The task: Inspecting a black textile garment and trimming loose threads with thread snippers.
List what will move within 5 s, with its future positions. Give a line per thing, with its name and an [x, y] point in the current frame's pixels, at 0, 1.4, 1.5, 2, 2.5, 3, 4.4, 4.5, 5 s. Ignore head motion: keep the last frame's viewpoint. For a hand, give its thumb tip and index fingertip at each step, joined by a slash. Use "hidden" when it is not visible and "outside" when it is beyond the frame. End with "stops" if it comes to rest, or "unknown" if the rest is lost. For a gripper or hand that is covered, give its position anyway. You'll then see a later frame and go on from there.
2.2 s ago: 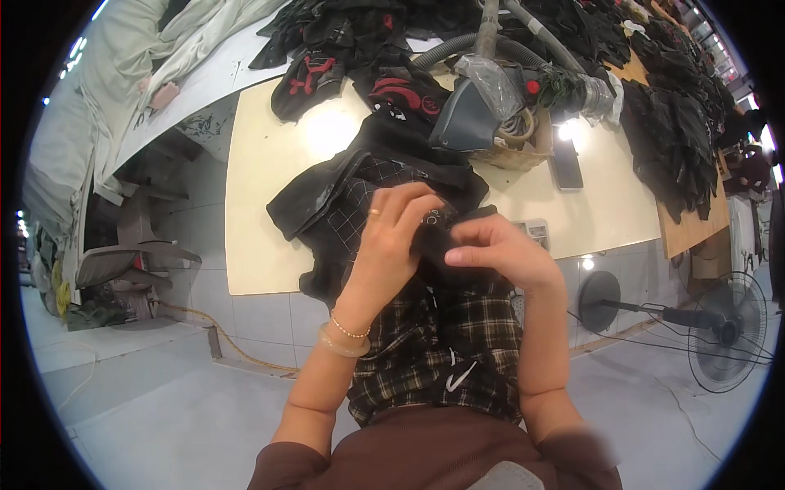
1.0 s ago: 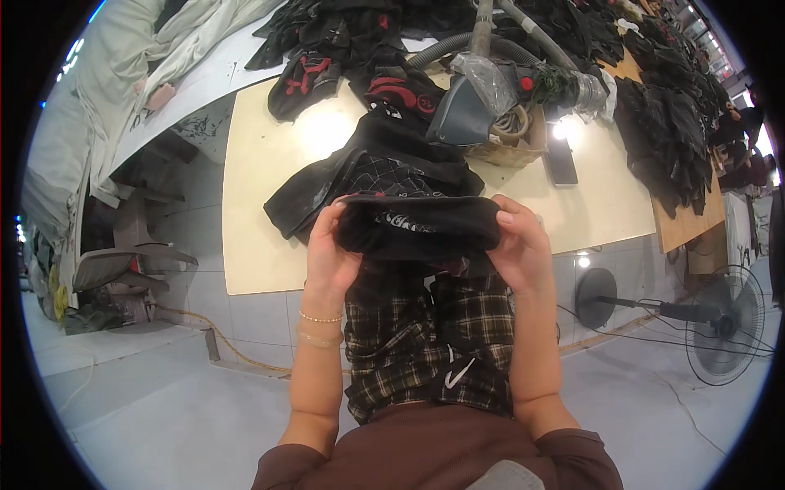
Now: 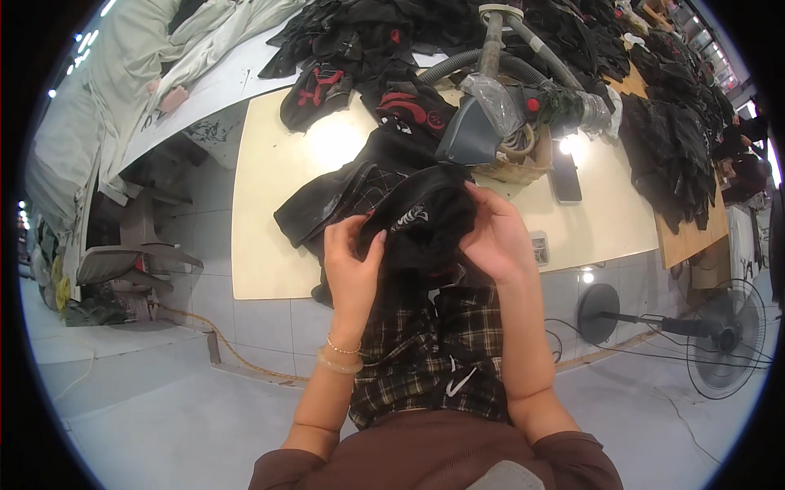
black garment with grid pattern and red and white prints: [407, 223] [420, 243] [419, 243] [422, 244] [425, 237] [427, 236] [429, 224] stops
left hand: [381, 235]/[366, 222] [436, 270]/[433, 223] [439, 261]/[433, 222] [443, 257]/[430, 213] [450, 239]/[430, 211] [456, 245]/[432, 212] [436, 184]/[430, 172] [437, 182]/[431, 170] [441, 180]/[432, 169]
right hand: [472, 183]/[456, 180] [479, 248]/[478, 229] [474, 250]/[474, 229] [452, 235]/[459, 233] [464, 202]/[461, 207] [461, 212]/[463, 217] [463, 188]/[466, 182] stops

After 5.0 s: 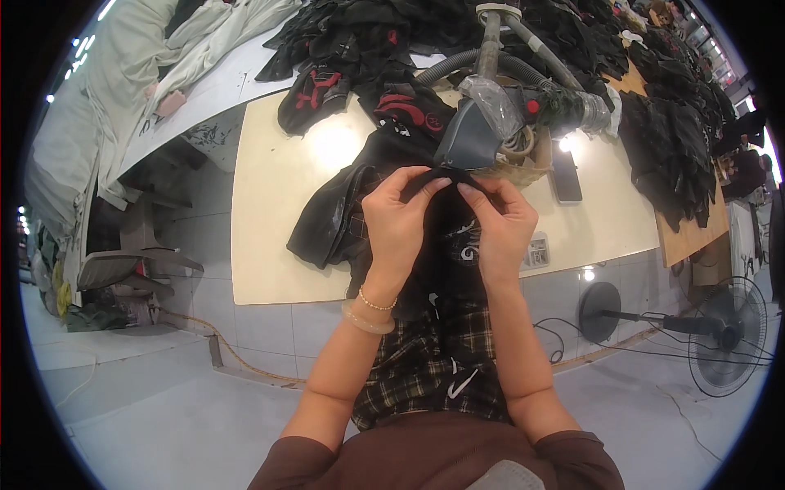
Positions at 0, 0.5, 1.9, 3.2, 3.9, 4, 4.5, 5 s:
left hand: [440, 183]/[432, 172] [445, 181]/[438, 173] [455, 233]/[450, 222] [444, 211]/[443, 205] [431, 184]/[438, 177] [430, 182]/[437, 175] [434, 179]/[440, 174] [445, 208]/[442, 191]
right hand: [464, 186]/[467, 183] [469, 186]/[471, 183] [467, 198]/[468, 192] [461, 211]/[459, 205] [469, 190]/[464, 182] [469, 189]/[463, 181] unknown

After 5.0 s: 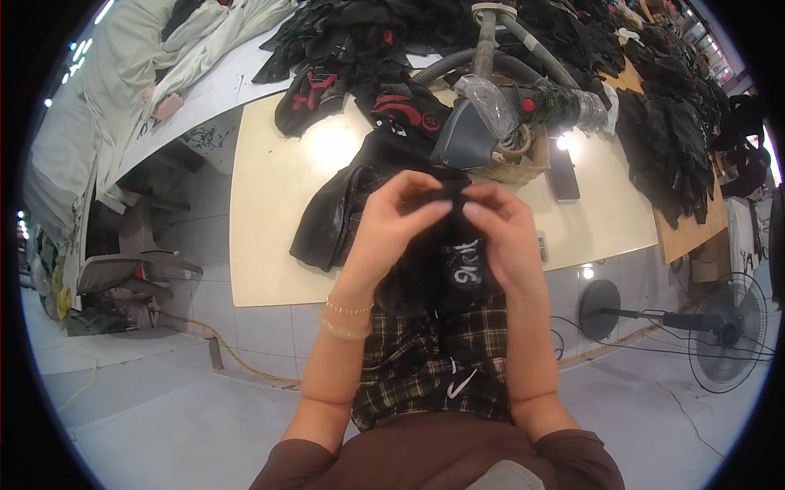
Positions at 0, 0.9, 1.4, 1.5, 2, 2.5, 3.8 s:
black garment with grid pattern and red and white prints: [427, 239] [431, 237] [435, 225] [435, 224] [446, 235] [442, 237] [433, 225]
left hand: [442, 206]/[439, 189] [443, 238]/[431, 212] [425, 216]/[414, 214] [423, 214]/[411, 213] [433, 229]/[426, 233] [425, 232]/[423, 234] [422, 183]/[412, 171]
right hand: [476, 206]/[470, 193] [465, 238]/[474, 218] [479, 217]/[493, 214] [471, 219]/[486, 212] [452, 216]/[458, 210] [451, 214]/[454, 210] [468, 197]/[471, 198]

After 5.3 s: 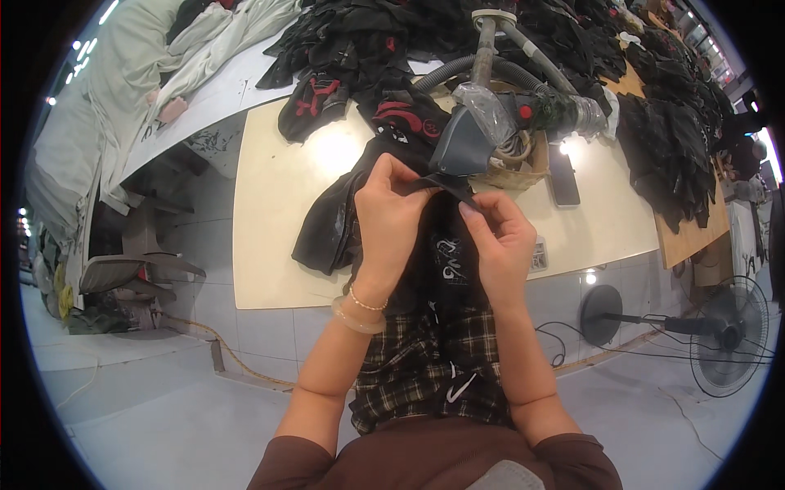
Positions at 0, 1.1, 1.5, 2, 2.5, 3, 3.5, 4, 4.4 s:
black garment with grid pattern and red and white prints: [432, 233] [433, 243] [419, 243] [399, 228] [415, 247] [425, 248] [437, 250] [432, 240] [432, 237]
left hand: [435, 186]/[416, 185] [303, 260]/[323, 264] [294, 224]/[353, 205] [388, 239]/[440, 225] [406, 284]/[391, 273] [426, 251]/[433, 251] [428, 224]/[434, 233] [419, 206]/[410, 191] [425, 209]/[415, 192]
right hand: [466, 207]/[470, 207] [548, 215]/[544, 215] [539, 224]/[538, 214] [465, 230]/[471, 225] [471, 238]/[470, 239] [496, 245]/[502, 221] [497, 209]/[484, 217] [478, 200]/[467, 194] [474, 206]/[474, 194]

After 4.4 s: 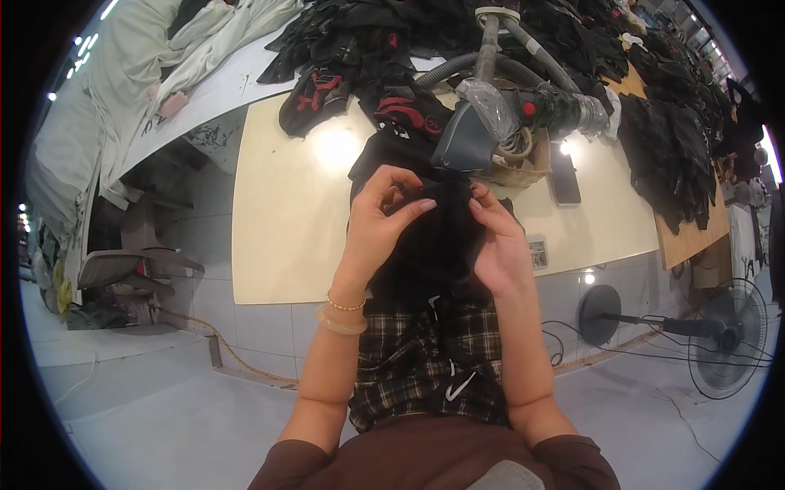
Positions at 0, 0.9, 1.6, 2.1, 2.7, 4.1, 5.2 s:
black garment with grid pattern and red and white prints: [433, 233] [433, 234] [434, 233] [434, 238] [440, 252] [435, 253] [434, 243]
left hand: [427, 205]/[416, 187] [428, 192]/[423, 190] [446, 246]/[439, 211] [430, 247]/[424, 216] [430, 246]/[430, 229] [432, 242]/[429, 216] [430, 204]/[432, 192]
right hand: [476, 202]/[476, 190] [486, 198]/[485, 184] [472, 221]/[477, 201] [498, 197]/[497, 192] [479, 208]/[481, 217] [462, 240]/[457, 219] [447, 203]/[452, 190]

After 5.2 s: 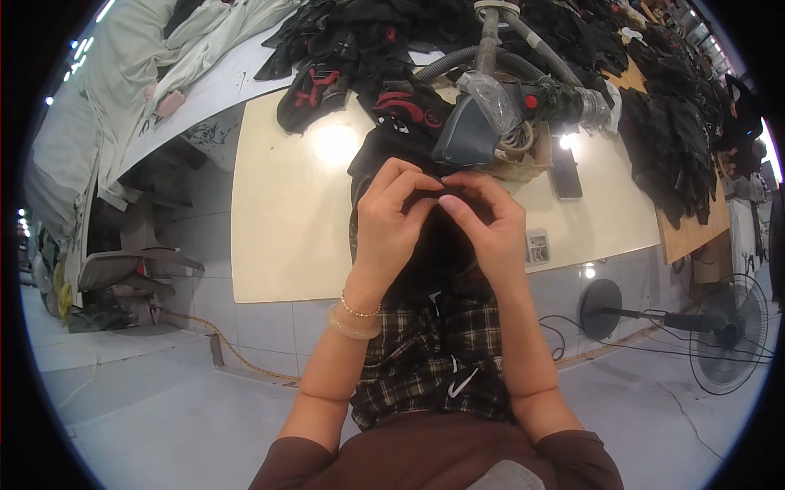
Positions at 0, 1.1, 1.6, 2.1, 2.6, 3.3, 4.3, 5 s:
left hand: [431, 199]/[432, 186] [436, 176]/[432, 169] [440, 176]/[436, 171] [444, 173]/[435, 169] [432, 177]/[418, 176] [441, 216]/[418, 193] [420, 207]/[412, 206] [427, 177]/[396, 168]
right hand: [448, 198]/[453, 185] [454, 178]/[450, 173] [461, 174]/[453, 172] [463, 181]/[456, 180] [456, 177]/[451, 178] [471, 207]/[474, 186] [493, 217]/[501, 199] [471, 191]/[489, 194]

